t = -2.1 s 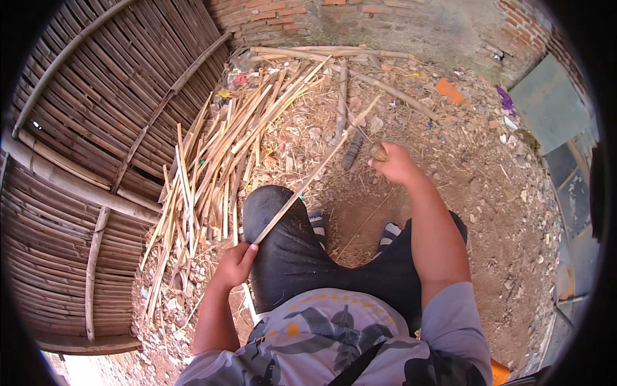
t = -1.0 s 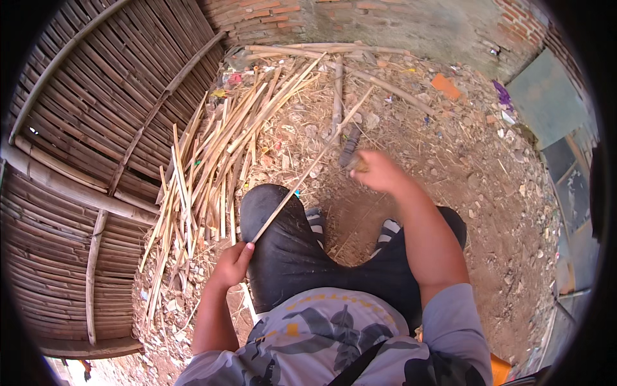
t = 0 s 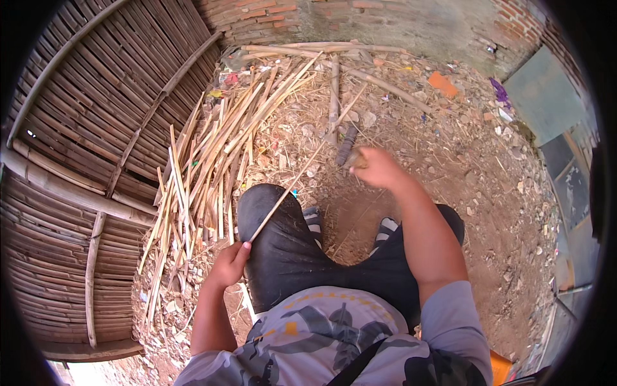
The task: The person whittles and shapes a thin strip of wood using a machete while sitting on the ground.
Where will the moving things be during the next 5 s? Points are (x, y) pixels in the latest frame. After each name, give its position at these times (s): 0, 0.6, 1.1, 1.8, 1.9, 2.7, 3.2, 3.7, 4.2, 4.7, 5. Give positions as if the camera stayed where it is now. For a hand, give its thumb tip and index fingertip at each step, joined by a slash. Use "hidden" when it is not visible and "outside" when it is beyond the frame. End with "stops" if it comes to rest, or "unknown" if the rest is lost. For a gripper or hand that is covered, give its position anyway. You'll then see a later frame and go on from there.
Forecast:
machete with wooden handle: (323, 150) (293, 179) (292, 178) (333, 143) (345, 136) (286, 196) (291, 188) (299, 175) (307, 170) (309, 165) (304, 167)
right hand: (352, 172)/(356, 164) (332, 197)/(336, 186) (336, 191)/(337, 184) (355, 171)/(355, 162) (357, 168)/(358, 158) (342, 195)/(342, 186) (344, 191)/(342, 181) (347, 186)/(347, 174) (347, 185)/(346, 173) (349, 182)/(350, 171) (348, 186)/(347, 175)

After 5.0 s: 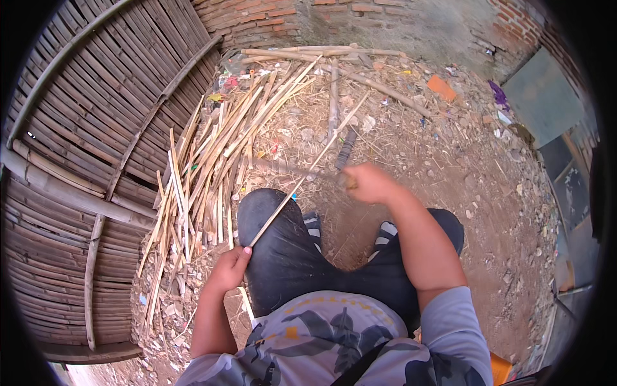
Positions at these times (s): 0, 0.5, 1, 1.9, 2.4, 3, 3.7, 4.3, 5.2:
machete with wooden handle: (304, 172) (296, 178) (300, 174) (309, 166) (303, 174) (286, 198) (333, 147) (304, 170) (310, 161)
right hand: (347, 190)/(347, 180) (342, 193)/(341, 184) (341, 194)/(343, 182) (345, 188)/(346, 178) (342, 193)/(342, 181) (338, 200)/(340, 188) (353, 175)/(355, 165) (342, 190)/(345, 181) (342, 183)/(345, 173)

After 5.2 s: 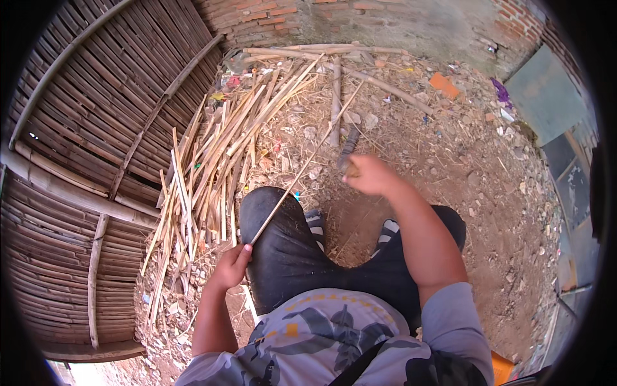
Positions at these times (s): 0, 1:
machete with wooden handle: (312, 159) (292, 181)
right hand: (345, 181)/(347, 171) (339, 196)/(343, 185)

